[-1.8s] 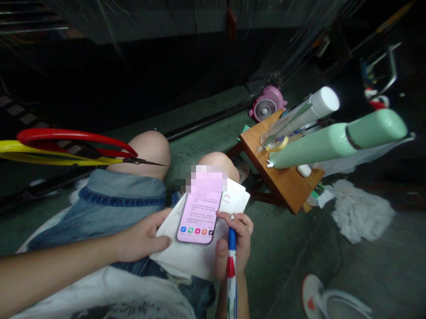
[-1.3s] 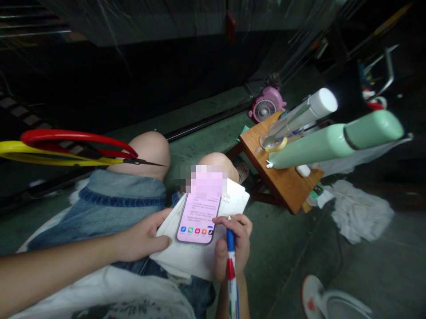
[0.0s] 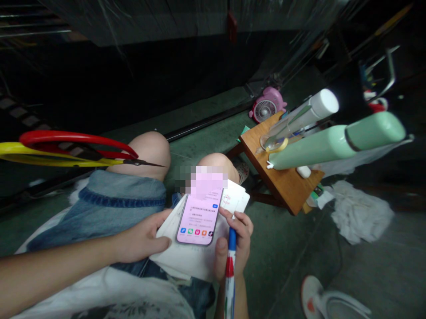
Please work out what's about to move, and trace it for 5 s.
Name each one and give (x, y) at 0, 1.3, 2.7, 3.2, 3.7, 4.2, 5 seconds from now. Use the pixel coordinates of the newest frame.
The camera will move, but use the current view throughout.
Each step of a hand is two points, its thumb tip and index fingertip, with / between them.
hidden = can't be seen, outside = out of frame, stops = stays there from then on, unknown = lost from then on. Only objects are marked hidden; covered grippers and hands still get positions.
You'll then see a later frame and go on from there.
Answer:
smartphone: (201, 212) (201, 210) (200, 210) (193, 214) (191, 236) (176, 264) outside
white paper notebook: (198, 231) (202, 230) (207, 231) (210, 231) (216, 229) (224, 238) (210, 235)
multicolor pen: (230, 272) (254, 278) (243, 283) (244, 285) (247, 286) (244, 295) (254, 305)
left hand: (176, 244)/(190, 218) (177, 196)/(181, 192) (202, 168)/(209, 168) (201, 170)/(211, 175) (199, 177)/(212, 179) (188, 190)/(208, 194) unknown
right hand: (221, 237)/(227, 223) (238, 236)/(232, 230) (231, 248)/(231, 236) (232, 248)/(230, 235) (229, 249)/(229, 234) (227, 252)/(230, 234) (227, 264)/(236, 231)

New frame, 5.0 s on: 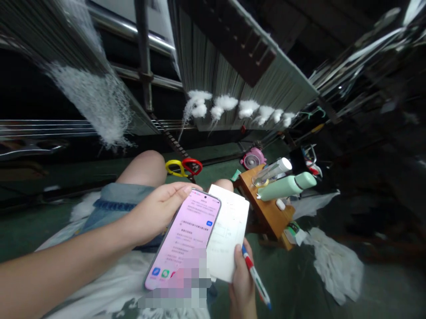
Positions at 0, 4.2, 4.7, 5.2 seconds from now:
smartphone: (184, 238) (171, 188) (178, 183) (180, 186)
white paper notebook: (225, 232) (259, 227) stops
multicolor pen: (256, 276) hidden hidden (231, 222)
left hand: (199, 187)/(207, 192) (171, 139)/(185, 153) (181, 137)/(193, 148) (185, 138)/(193, 150)

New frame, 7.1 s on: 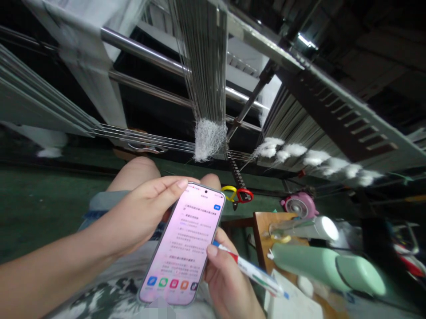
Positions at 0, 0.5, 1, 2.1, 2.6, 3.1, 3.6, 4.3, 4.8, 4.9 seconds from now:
smartphone: (184, 243) (156, 299) outside outside outside outside outside stops
multicolor pen: (250, 269) outside outside outside outside outside outside outside outside outside
left hand: (193, 183)/(202, 185) (155, 226)/(176, 224) (130, 307)/(161, 249) (108, 313)/(136, 251) outside/(130, 260) outside/(136, 255) outside/(138, 245) outside/(139, 253) outside/(138, 247) outside/(140, 248)
right hand: (209, 246)/(196, 227) (178, 315)/(177, 261) outside/(175, 307) outside/(160, 317) outside/(164, 308) outside/(169, 307) outside/(166, 311) outside/(169, 311) outside/(168, 308) outside/(167, 310)

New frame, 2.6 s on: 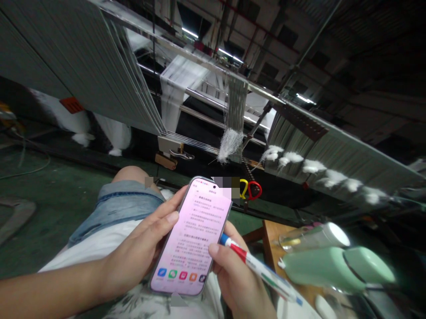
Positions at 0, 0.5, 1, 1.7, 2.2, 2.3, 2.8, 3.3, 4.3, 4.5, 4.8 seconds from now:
multicolor pen: (260, 269) (261, 269) (264, 264) (263, 265) (264, 262) (264, 262) (263, 262) (264, 264) (264, 261) stops
left hand: (178, 208)/(187, 188) (185, 207)/(190, 187) (187, 208)/(187, 189) (185, 209)/(189, 189) stops
right hand: (210, 245)/(204, 218) (211, 245)/(207, 218) (215, 237)/(206, 218) (215, 241)/(207, 220) (216, 237)/(207, 218) (216, 237)/(206, 218) (216, 239)/(206, 218) (214, 240)/(206, 218) (217, 235)/(206, 219) stops

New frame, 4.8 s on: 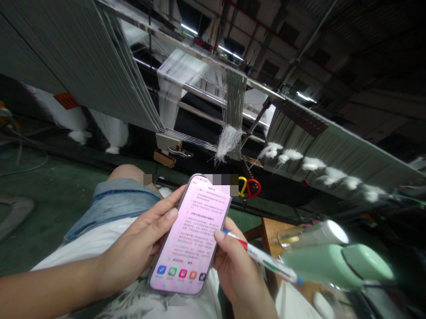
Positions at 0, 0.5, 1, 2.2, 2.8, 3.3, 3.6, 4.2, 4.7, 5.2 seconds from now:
right hand: (215, 231)/(204, 216) (209, 241)/(203, 215) (215, 230)/(206, 215) (209, 239)/(202, 215) (213, 231)/(203, 218) (209, 238)/(202, 215) (210, 236)/(202, 215) (211, 235)/(203, 216) (213, 231)/(204, 213) (211, 236)/(202, 216)

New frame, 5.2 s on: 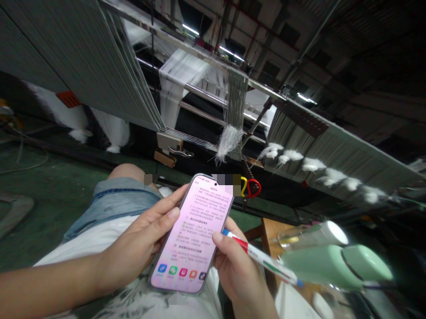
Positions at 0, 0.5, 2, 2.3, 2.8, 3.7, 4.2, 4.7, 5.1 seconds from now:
right hand: (212, 235)/(203, 215) (209, 241)/(202, 214) (210, 245)/(203, 214) (210, 251)/(205, 212) (211, 254)/(207, 210) (213, 233)/(203, 215) (210, 239)/(204, 215) (213, 232)/(204, 215) (214, 230)/(204, 215)

